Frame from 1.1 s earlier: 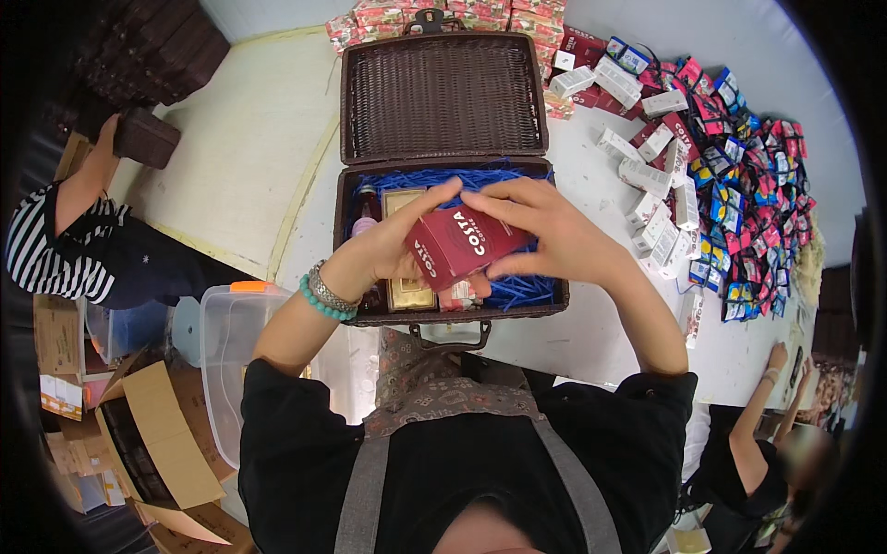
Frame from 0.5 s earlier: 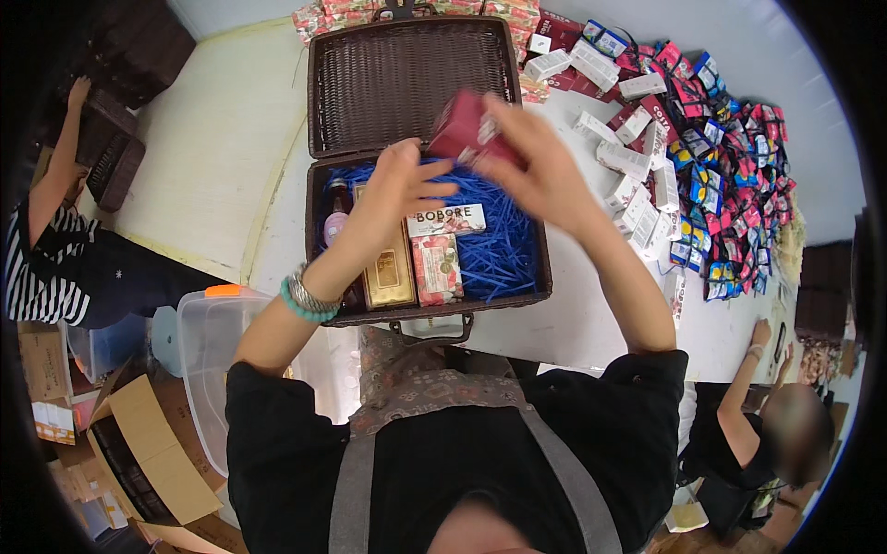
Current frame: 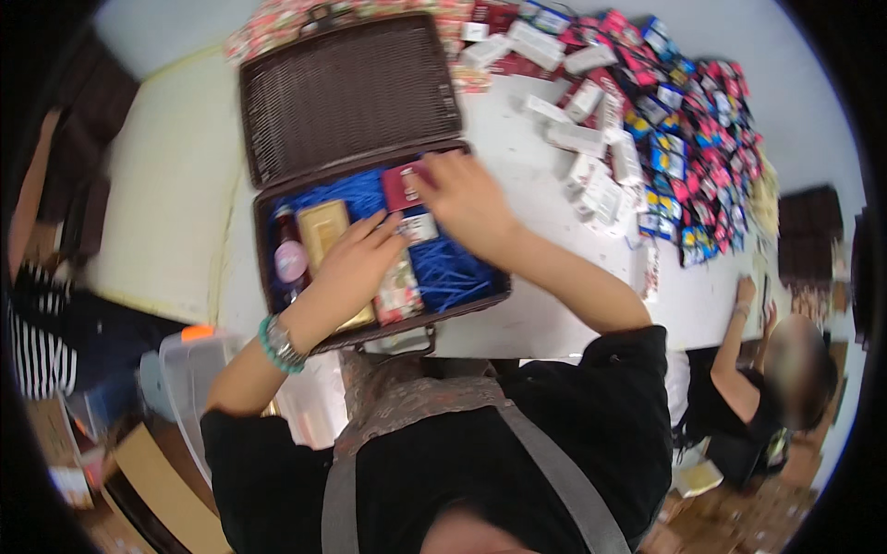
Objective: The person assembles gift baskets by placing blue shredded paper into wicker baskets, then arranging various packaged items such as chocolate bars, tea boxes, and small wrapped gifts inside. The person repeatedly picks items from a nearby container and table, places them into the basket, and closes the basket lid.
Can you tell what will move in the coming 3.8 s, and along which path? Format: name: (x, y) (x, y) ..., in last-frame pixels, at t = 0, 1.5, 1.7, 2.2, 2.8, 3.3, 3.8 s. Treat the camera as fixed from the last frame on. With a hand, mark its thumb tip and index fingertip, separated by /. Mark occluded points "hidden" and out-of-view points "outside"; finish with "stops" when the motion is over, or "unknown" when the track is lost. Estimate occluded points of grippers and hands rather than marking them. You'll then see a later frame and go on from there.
pink packet bundle with blue ribbon: hidden (452, 267) (457, 261) (453, 265) (445, 264) (445, 268) (482, 299)
brown wicker basket with lid: (371, 194) (371, 194) (371, 194) (371, 194) (371, 194) (371, 194) (404, 217)
left hand: (390, 259)/(402, 237) (427, 242)/(435, 236) (439, 235)/(443, 227) (424, 282)/(430, 232) (419, 283)/(380, 215) (420, 288)/(415, 228) (302, 301)/(300, 250)
right hand: (433, 200)/(415, 172) (488, 299)/(437, 231) (484, 295)/(440, 220) (473, 283)/(446, 239) (467, 292)/(436, 259) (459, 292)/(429, 257) (514, 274)/(515, 244)

